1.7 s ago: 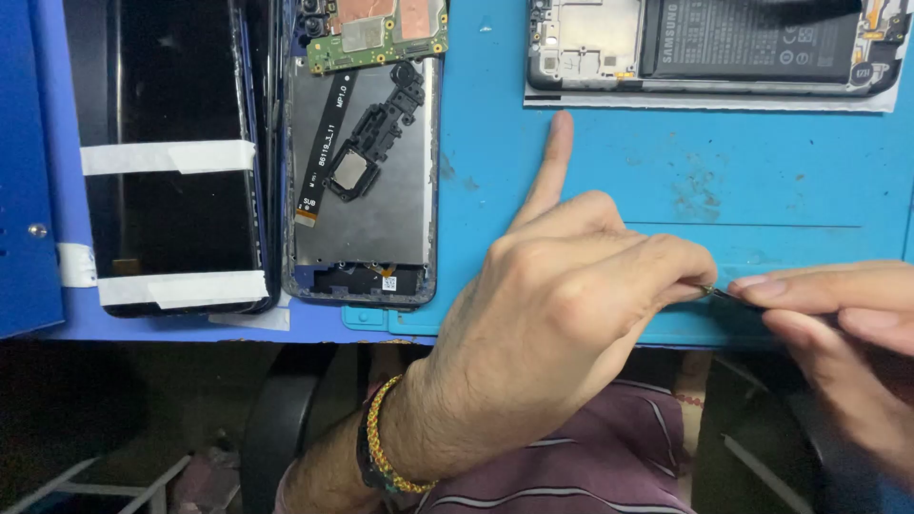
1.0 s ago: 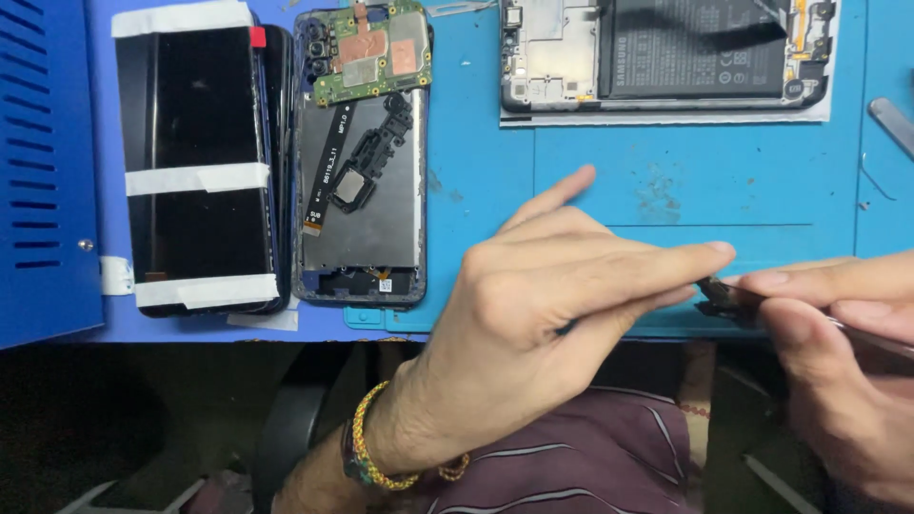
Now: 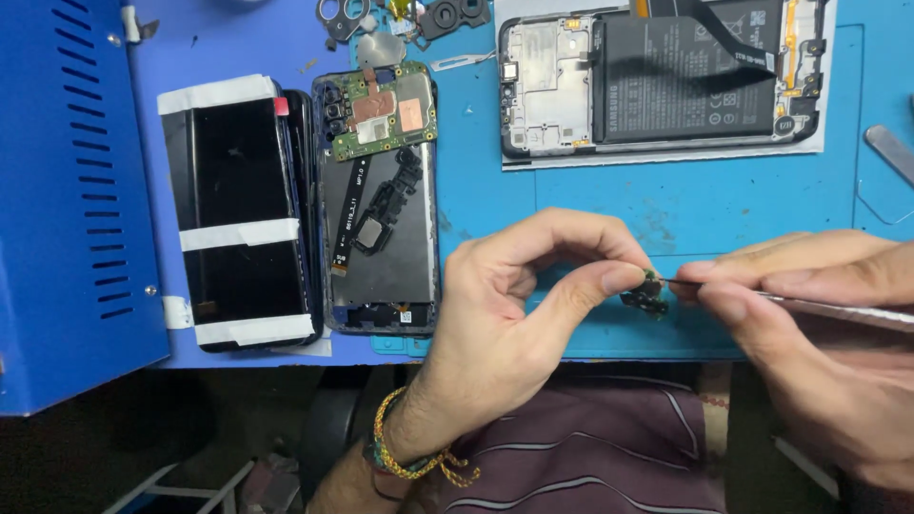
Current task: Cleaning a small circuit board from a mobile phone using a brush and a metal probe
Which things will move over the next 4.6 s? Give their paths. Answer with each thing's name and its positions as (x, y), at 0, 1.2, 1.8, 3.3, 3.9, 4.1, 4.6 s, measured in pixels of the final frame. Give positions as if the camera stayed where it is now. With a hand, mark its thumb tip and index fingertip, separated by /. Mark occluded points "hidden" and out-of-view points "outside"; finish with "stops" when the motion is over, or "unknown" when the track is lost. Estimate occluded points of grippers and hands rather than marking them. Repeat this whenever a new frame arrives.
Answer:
small green circuit board: (646, 293) (611, 386) hidden (660, 490) (648, 257) (661, 259) (654, 288)
metal scalpel probe: (807, 304) (783, 401) hidden (900, 358) (859, 347) (733, 312) (871, 305)
left hand: (634, 265)/(636, 267) (666, 368)/(684, 344) (541, 465)/(546, 455) outside/(686, 454) (628, 271)/(640, 267) (643, 269)/(646, 257) (642, 294)/(640, 277)
right hand: (719, 289)/(768, 285) (835, 387)/(740, 366) (857, 269)/(824, 245) (804, 293)/(865, 303) (816, 328)/(827, 312) (800, 406)/(740, 361) (845, 295)/(813, 302)

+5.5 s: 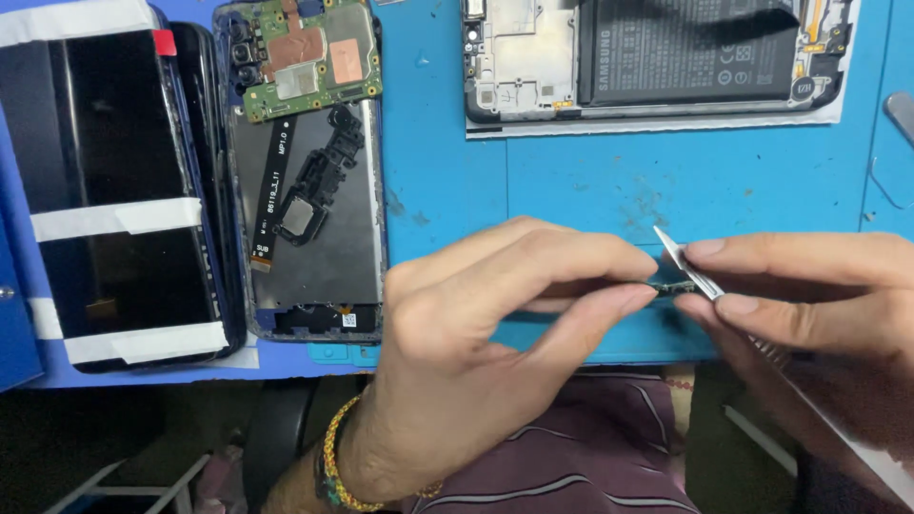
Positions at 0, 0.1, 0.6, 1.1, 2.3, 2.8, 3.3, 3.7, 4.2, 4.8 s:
small green circuit board: (668, 287) (669, 283) (683, 294) (647, 274) (650, 273) (646, 267) (629, 268) (632, 269) (630, 268) (639, 267)
metal scalpel probe: (778, 360) (779, 356) (804, 294) (787, 319) (772, 306) (761, 296) (754, 289) (752, 295) (746, 298) (761, 300)
left hand: (647, 284)/(640, 275) (641, 281)/(633, 266) (627, 301)/(673, 280) (623, 281)/(633, 275) (589, 269)/(631, 277) (612, 269)/(613, 279) (557, 265)/(577, 290) stops
right hand: (714, 299)/(715, 291) (713, 312)/(695, 259) (740, 295)/(801, 274) (755, 348)/(816, 316) (756, 309)/(790, 303) (718, 296)/(694, 278) (708, 267)/(720, 309) (719, 273)/(711, 293) (710, 284)/(711, 301) (752, 318)/(750, 307)

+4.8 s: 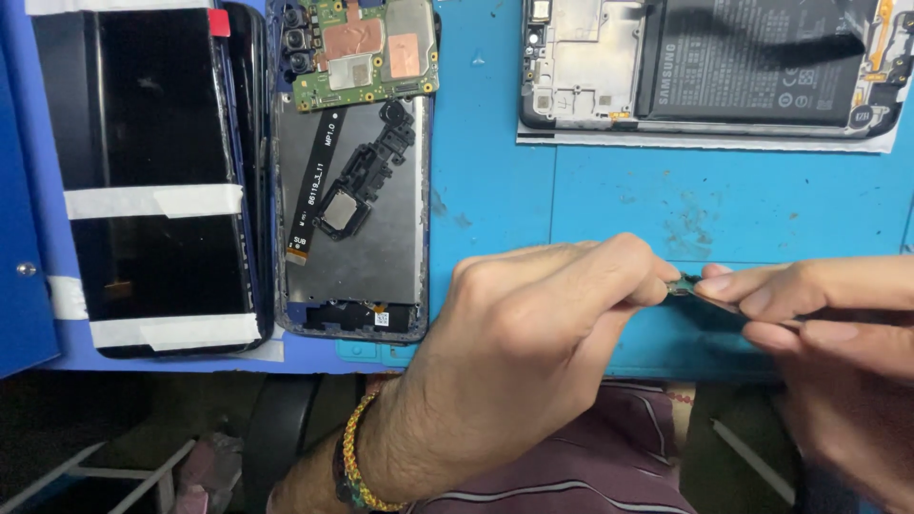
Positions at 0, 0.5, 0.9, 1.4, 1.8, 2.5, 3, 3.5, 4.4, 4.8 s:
right hand: (783, 342)/(782, 331) (735, 316)/(761, 357) (749, 308)/(788, 345) (766, 314)/(799, 338) (767, 302)/(758, 311) (755, 289)/(748, 322) (772, 307)/(765, 310) (782, 335)/(821, 328) (777, 318)/(802, 336) (761, 335)/(779, 321)

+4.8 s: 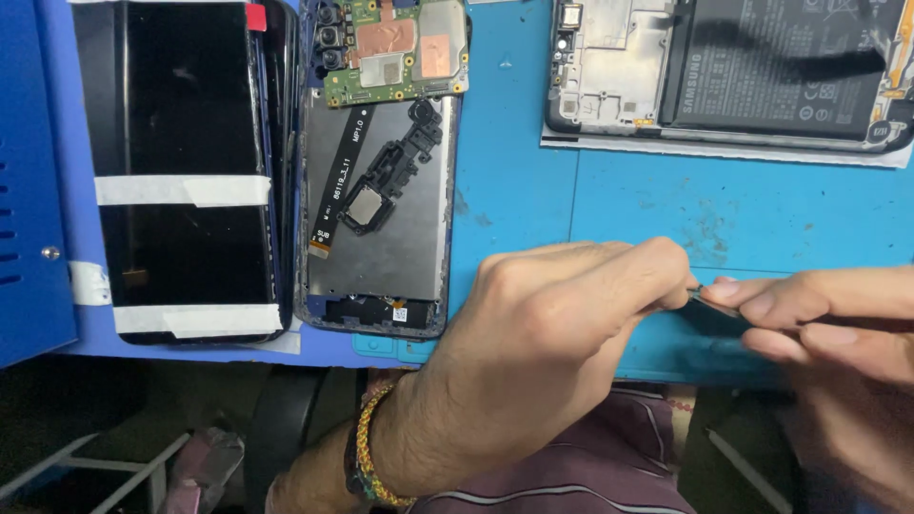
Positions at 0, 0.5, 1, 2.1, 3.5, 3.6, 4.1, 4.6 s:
small green circuit board: (694, 291) hidden hidden (715, 283) (758, 287) stops
metal scalpel probe: (794, 333) (792, 322) (803, 322) (833, 322) (862, 328) (867, 330) (832, 336) (826, 331)
left hand: (632, 278)/(663, 308) (637, 292)/(673, 322) (646, 307)/(685, 323) (668, 294)/(679, 322) (715, 282)/(754, 291) (724, 274)/(755, 293) (748, 283)/(760, 283) (734, 291)/(761, 287)
right hand: (773, 343)/(792, 330) (753, 305)/(775, 374) (771, 327)/(790, 352) (888, 343)/(854, 322) (854, 319)/(888, 343) (839, 313)/(867, 334) (807, 342)/(826, 337) (798, 324)/(841, 352)

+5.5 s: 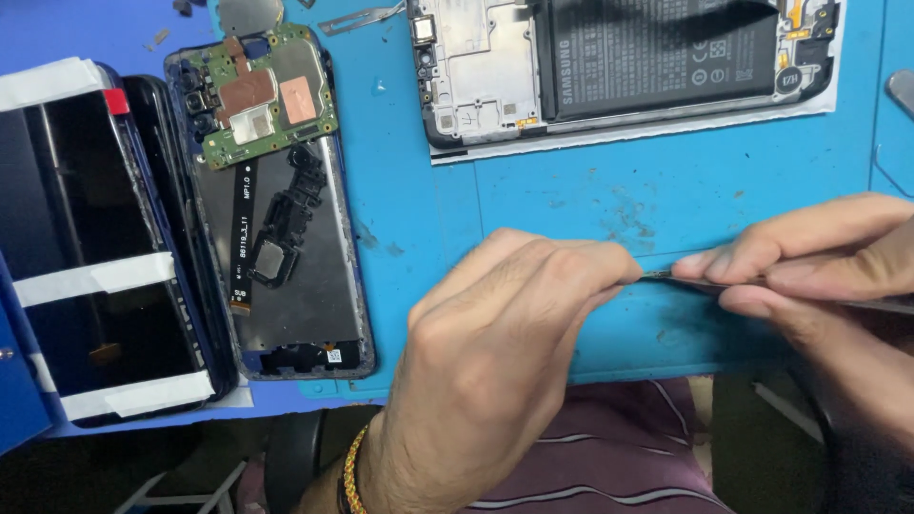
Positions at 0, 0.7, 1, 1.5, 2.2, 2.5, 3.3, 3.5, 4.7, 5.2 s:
small green circuit board: (654, 276) (654, 277) (655, 275) (655, 278) (715, 251) (728, 260) (721, 269) (718, 275) (700, 295) (675, 280)
metal scalpel probe: (793, 294) (787, 295) (777, 293) (776, 294) (884, 271) outside (899, 264) (887, 267) (901, 297) (802, 341)
left hand: (607, 288)/(630, 277) (604, 283)/(629, 279) (586, 277)/(627, 273) (572, 279)/(628, 278) (685, 299)/(710, 310) (725, 316)/(746, 316) (751, 333)/(756, 326) (760, 329)/(748, 316) (740, 339)/(710, 221) (711, 302)/(660, 224)
right hand: (730, 284)/(724, 286) (736, 285)/(723, 287) (731, 288)/(726, 283) (738, 287)/(735, 285) (904, 271)/(895, 265) (886, 260)/outside (863, 268)/(872, 252) (860, 271)/(861, 259) (828, 300)/(876, 283) (761, 304)/(754, 319)

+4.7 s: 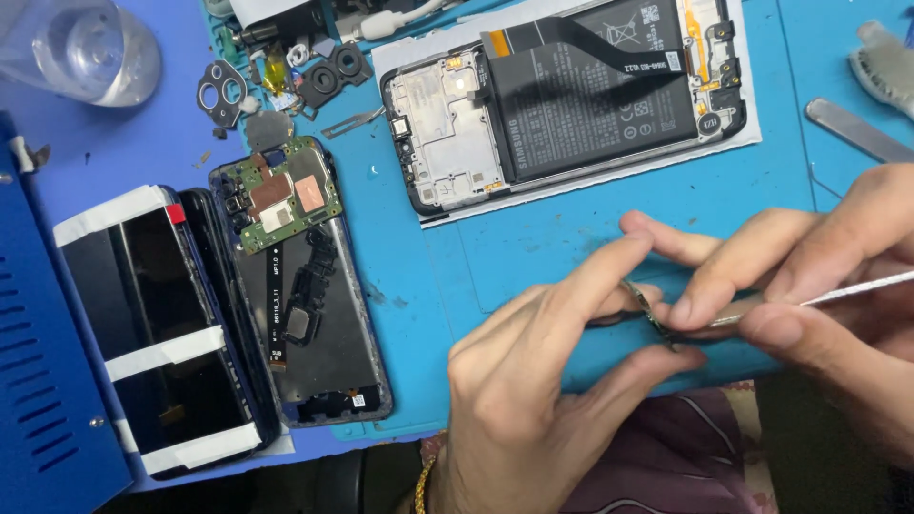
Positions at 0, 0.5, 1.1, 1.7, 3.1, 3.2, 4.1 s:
small green circuit board: (650, 314) (630, 303) (632, 307) (636, 304) (635, 299) (635, 300) (622, 302)
metal scalpel probe: (821, 298) (771, 344) (756, 343) (739, 339) (689, 325) (689, 325) (735, 320)
left hand: (695, 349)/(642, 253) (668, 318)/(606, 257) (666, 323)/(613, 259) (653, 320)/(611, 260) (646, 330)/(605, 268) (651, 331)/(606, 269) (664, 320)/(591, 224)
right hand: (766, 307)/(797, 289) (731, 313)/(727, 327) (734, 338)/(788, 336) (703, 329)/(756, 337) (704, 357)/(762, 355) (709, 357)/(765, 367) (765, 335)/(781, 346)

